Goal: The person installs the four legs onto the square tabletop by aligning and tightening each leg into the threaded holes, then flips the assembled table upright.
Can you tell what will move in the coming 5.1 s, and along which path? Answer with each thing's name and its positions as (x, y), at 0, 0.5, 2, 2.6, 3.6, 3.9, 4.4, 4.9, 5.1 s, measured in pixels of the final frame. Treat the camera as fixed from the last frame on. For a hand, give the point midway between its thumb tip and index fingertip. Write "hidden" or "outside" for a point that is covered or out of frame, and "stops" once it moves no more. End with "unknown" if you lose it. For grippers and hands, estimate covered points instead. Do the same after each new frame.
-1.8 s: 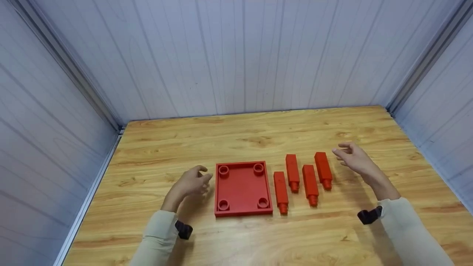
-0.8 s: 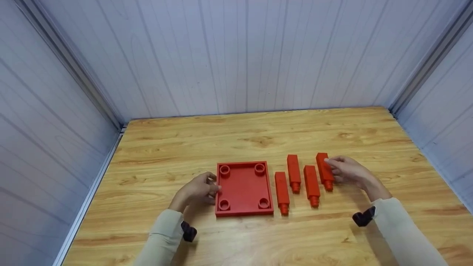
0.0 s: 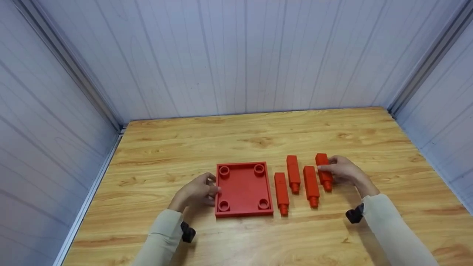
red square table leg: (324, 171) (325, 171) (325, 156) (317, 154) (297, 154) (291, 153) (280, 153) (272, 154) (269, 154)
right hand: (319, 163) (320, 163) (325, 147) (317, 145) (296, 146) (290, 146) (279, 146) (272, 147) (269, 147)

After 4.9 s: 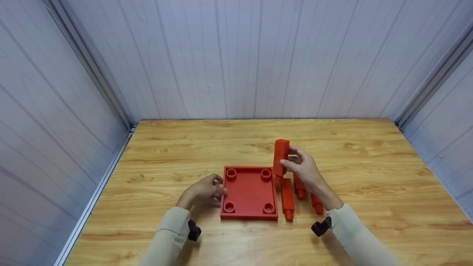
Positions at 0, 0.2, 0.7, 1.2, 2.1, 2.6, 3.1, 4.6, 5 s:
red square table leg: (280, 159) (277, 158) (266, 157) (254, 156) (236, 158) (232, 159) (231, 162) stops
right hand: (280, 152) (277, 152) (266, 152) (253, 150) (236, 154) (231, 154) (229, 156) stops

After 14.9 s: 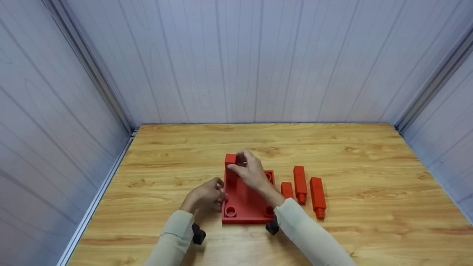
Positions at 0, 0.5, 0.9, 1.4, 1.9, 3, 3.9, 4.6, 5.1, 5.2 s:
right hand: (229, 159) (229, 160) (229, 159) (234, 157) (248, 156) (270, 160) (287, 163) (298, 166) (306, 170) (308, 171)

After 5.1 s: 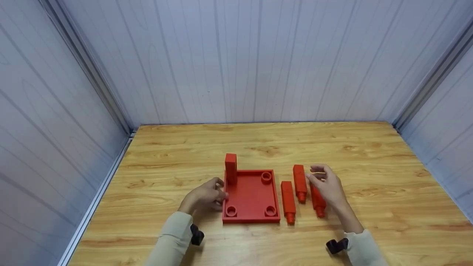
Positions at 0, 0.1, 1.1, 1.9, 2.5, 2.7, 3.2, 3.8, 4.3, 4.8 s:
red square table leg: (317, 197) (317, 197) (318, 196) (320, 196) (320, 189) (319, 187) (316, 182) (309, 177) (297, 171) (286, 166)
right hand: (306, 169) (307, 169) (315, 180) (317, 182) (322, 176) (321, 173) (317, 169) (311, 164) (299, 160) (288, 157)

